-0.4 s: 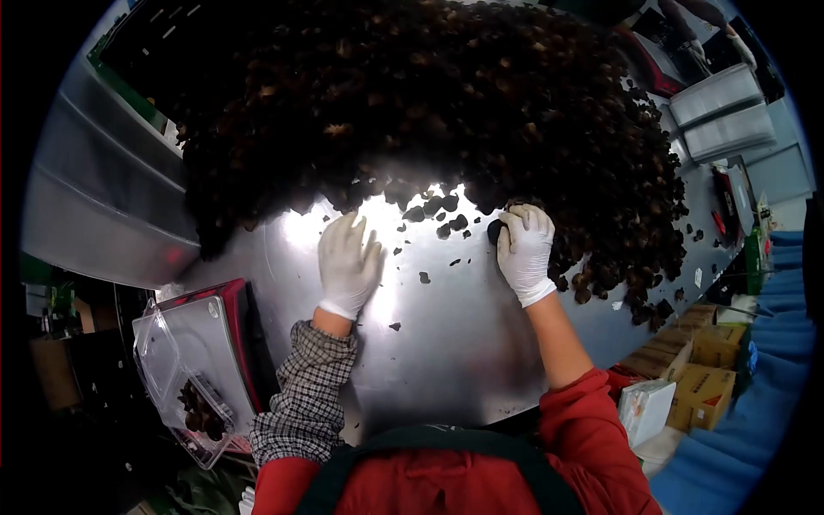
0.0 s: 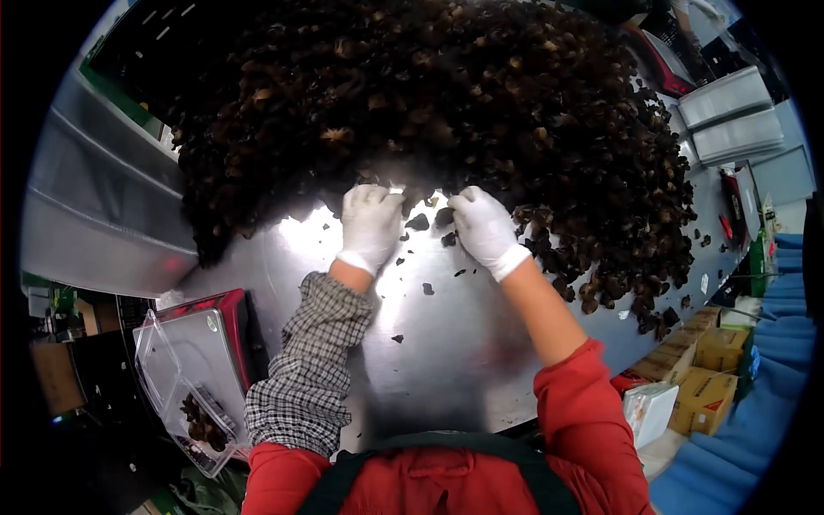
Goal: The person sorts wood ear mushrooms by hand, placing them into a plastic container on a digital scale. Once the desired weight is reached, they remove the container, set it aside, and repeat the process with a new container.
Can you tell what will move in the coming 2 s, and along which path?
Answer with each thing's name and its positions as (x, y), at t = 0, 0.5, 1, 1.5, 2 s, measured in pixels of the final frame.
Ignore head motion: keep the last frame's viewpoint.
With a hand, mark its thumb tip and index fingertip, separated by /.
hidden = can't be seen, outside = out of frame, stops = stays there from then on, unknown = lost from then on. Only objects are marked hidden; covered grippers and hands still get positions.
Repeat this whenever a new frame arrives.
small wood ear mushroom scraps: (431, 234) (440, 237) (411, 252) (426, 296) (441, 342)
left hand: (394, 207)/(398, 195) (408, 206)/(396, 196) (368, 270)/(350, 243) (424, 273)/(408, 229) (441, 366)/(434, 314)
right hand: (462, 212)/(456, 206) (457, 239)/(460, 212) (410, 264)/(413, 216) (425, 273)/(413, 242) (461, 339)/(449, 309)

